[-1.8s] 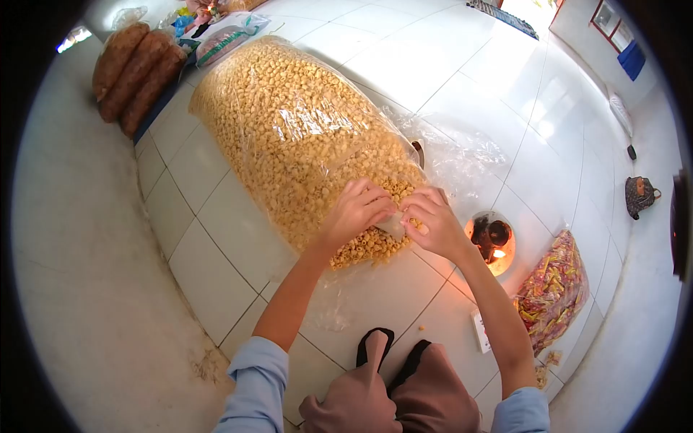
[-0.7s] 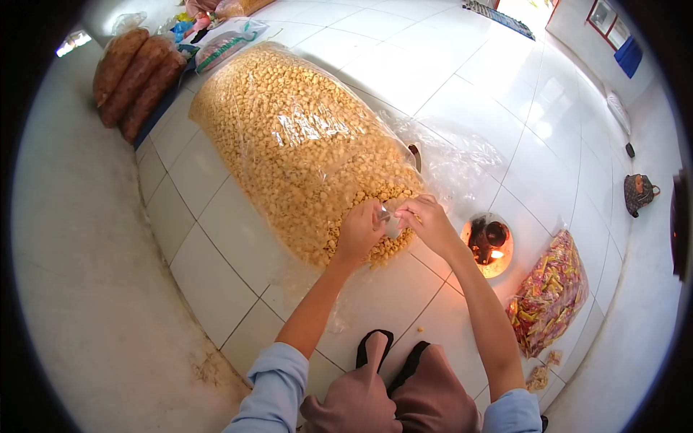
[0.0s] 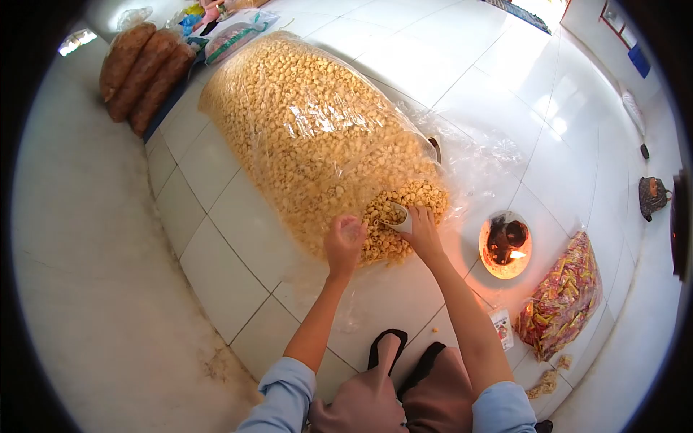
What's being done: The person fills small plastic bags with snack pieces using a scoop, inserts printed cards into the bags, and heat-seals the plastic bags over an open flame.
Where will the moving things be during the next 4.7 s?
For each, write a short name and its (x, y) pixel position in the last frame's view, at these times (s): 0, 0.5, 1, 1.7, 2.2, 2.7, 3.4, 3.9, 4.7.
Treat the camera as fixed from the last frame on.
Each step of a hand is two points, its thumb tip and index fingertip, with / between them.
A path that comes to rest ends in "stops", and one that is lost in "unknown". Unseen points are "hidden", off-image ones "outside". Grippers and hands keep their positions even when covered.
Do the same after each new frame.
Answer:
small clear plastic snack bag: (351, 227) (370, 220) (393, 204) (391, 201) (393, 193) (376, 192) (393, 202) (395, 211) (400, 185)
white plastic scoop: (400, 218) (417, 210) (445, 193) (430, 184) (430, 173) (419, 219) hidden hidden (409, 225)
left hand: (364, 224)/(351, 220) (386, 220)/(371, 209) (403, 208)/(389, 197) (402, 203)/(386, 186) (405, 198)/(383, 183) (392, 198)/(368, 184) (401, 219)/(389, 201) (389, 206)/(389, 206) (383, 178)/(388, 167)
right hand: (399, 233)/(406, 205) (431, 229)/(437, 197) (471, 215)/(462, 171) (458, 200)/(445, 167) (459, 190)/(442, 154) (432, 234)/(430, 205) (393, 207)/(394, 205) (397, 209)/(400, 212) (414, 181)/(417, 178)

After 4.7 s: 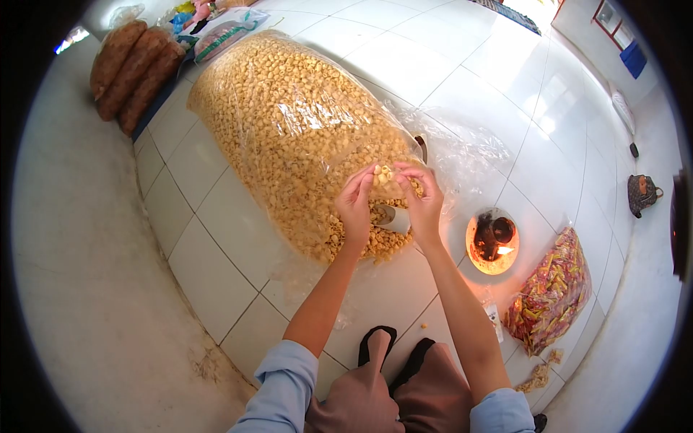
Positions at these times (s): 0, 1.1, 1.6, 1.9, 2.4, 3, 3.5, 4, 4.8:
small clear plastic snack bag: (384, 182) (490, 216) (466, 184) (465, 196) (470, 211) (446, 207) (375, 225) (375, 222) (380, 218)
left hand: (368, 176)/(372, 165) (492, 179)/(495, 170) (456, 219)/(442, 191) (456, 221)/(449, 207) (467, 211)/(464, 190) (441, 187)/(443, 176) (363, 216)/(367, 220) (361, 206)/(365, 210) (372, 195)/(371, 194)
right hand: (398, 177)/(401, 175) (508, 197)/(514, 189) (470, 194)/(473, 175) (472, 196)/(477, 175) (474, 204)/(477, 190) (458, 192)/(458, 179) (376, 211)/(378, 216) (378, 205)/(379, 209) (386, 194)/(385, 198)

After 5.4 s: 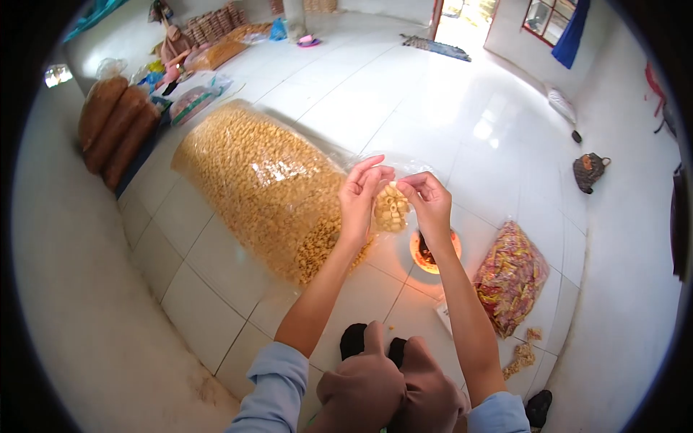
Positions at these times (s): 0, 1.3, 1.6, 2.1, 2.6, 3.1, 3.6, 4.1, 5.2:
small clear plastic snack bag: (391, 206) (511, 283) (471, 297) (476, 301) (484, 297) (488, 290) (489, 284) (494, 279) (466, 260)
red and yellow printed sachet: hidden hidden hidden hidden (515, 286) (494, 289) (488, 285) (493, 282) (468, 264)
left hand: (381, 170)/(383, 160) (511, 295)/(510, 269) (476, 308)/(474, 286) (479, 312)/(479, 290) (486, 308)/(486, 285) (490, 301)/(489, 279) (490, 297)/(489, 275) (496, 290)/(494, 269) (474, 269)/(469, 251)
right hand: (399, 185)/(401, 183) (529, 280)/(530, 280) (499, 305)/(497, 303) (496, 303)/(499, 302) (521, 287)/(520, 283) (502, 290)/(503, 289) (500, 288)/(503, 282) (506, 280)/(509, 278) (479, 249)/(478, 246)

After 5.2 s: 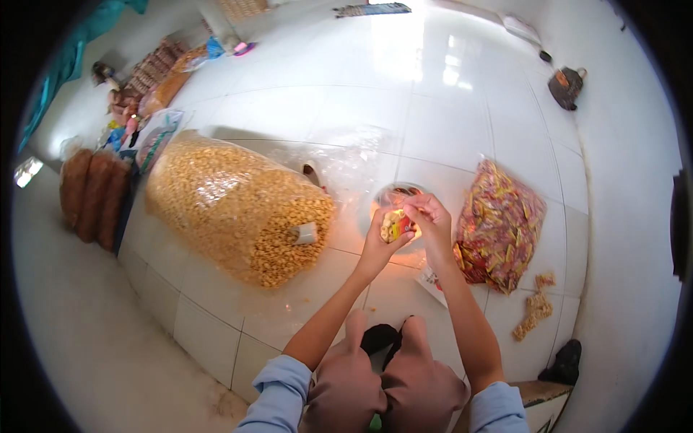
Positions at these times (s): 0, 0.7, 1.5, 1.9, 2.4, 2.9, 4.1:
small clear plastic snack bag: (396, 224) (280, 256) (273, 247) (275, 236) (272, 234) (262, 243) (302, 186)
white plastic scoop: (304, 233) (302, 233) (300, 211) (286, 210) (278, 207) (298, 236) (294, 235)
red and yellow printed sachet: (400, 227) hidden hidden hidden hidden hidden (306, 194)
left hand: (411, 231)/(400, 212) (294, 253)/(284, 248) (280, 244)/(271, 239) (283, 234)/(271, 225) (280, 234)/(266, 225) (271, 242)/(262, 237) (288, 164)/(294, 170)
right hand: (408, 206)/(408, 203) (312, 229)/(313, 217) (308, 221)/(298, 194) (297, 214)/(281, 191) (295, 215)/(280, 190) (309, 246)/(304, 224) (302, 164)/(306, 158)

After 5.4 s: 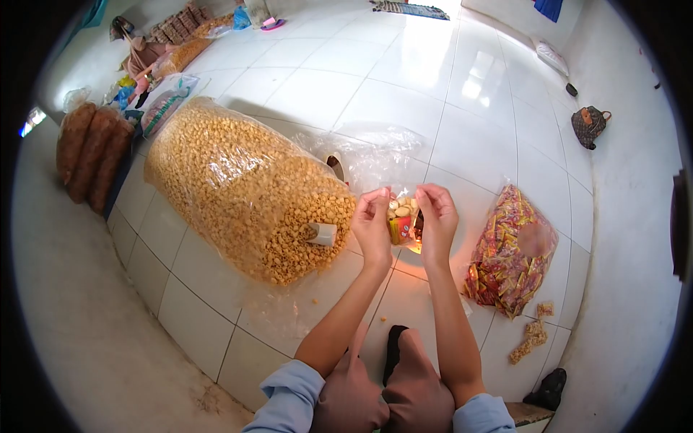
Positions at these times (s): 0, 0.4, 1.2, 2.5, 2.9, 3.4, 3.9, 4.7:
small clear plastic snack bag: (404, 219) (406, 219) (409, 217) (415, 210) (414, 219) (419, 220) (424, 230) (443, 265)
red and yellow printed sachet: (402, 229) (405, 230) (407, 230) (414, 221) (410, 232) (416, 232) (421, 241) (442, 273)
left hand: (384, 193)/(388, 193) (387, 193)/(391, 192) (394, 189)/(385, 186) (399, 190)/(403, 181) (396, 191)/(395, 186) (403, 195)/(402, 191) (413, 203)/(413, 203) (437, 241)/(436, 241)
right hand: (418, 192)/(424, 185) (421, 196)/(441, 181) (432, 194)/(432, 191) (442, 197)/(441, 187) (439, 197)/(438, 194) (435, 198)/(436, 196) (441, 205)/(445, 198) (456, 241)/(455, 242)

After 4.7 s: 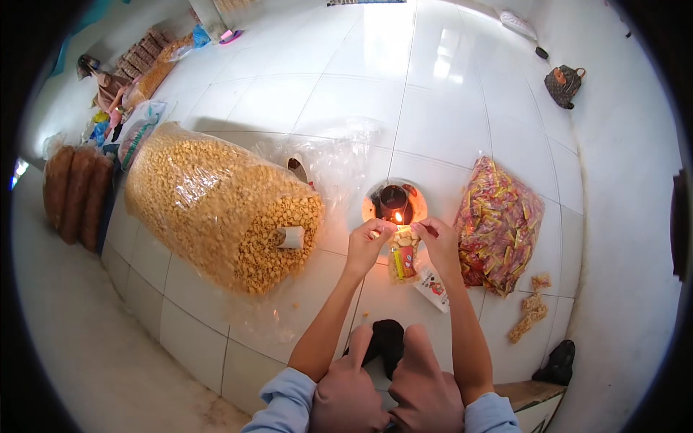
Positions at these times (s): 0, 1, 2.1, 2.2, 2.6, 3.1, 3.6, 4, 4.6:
red and yellow printed sachet: (404, 262) (396, 268) (404, 246) (404, 246) (409, 244) (413, 257) (405, 260) (404, 261) (407, 255)
left hand: (393, 229)/(393, 228) (383, 241)/(384, 242) (383, 227)/(382, 230) (383, 226)/(382, 229) (388, 225)/(386, 227) (396, 236)/(393, 238) (388, 238)/(387, 241) (391, 236)/(392, 238) (389, 235)/(390, 235)
right hand: (414, 226)/(415, 226) (405, 238)/(403, 240) (403, 223)/(402, 224) (403, 222)/(402, 223) (409, 219)/(408, 220) (415, 224)/(413, 229) (432, 227)/(428, 234) (407, 234)/(406, 233) (409, 230)/(409, 231)

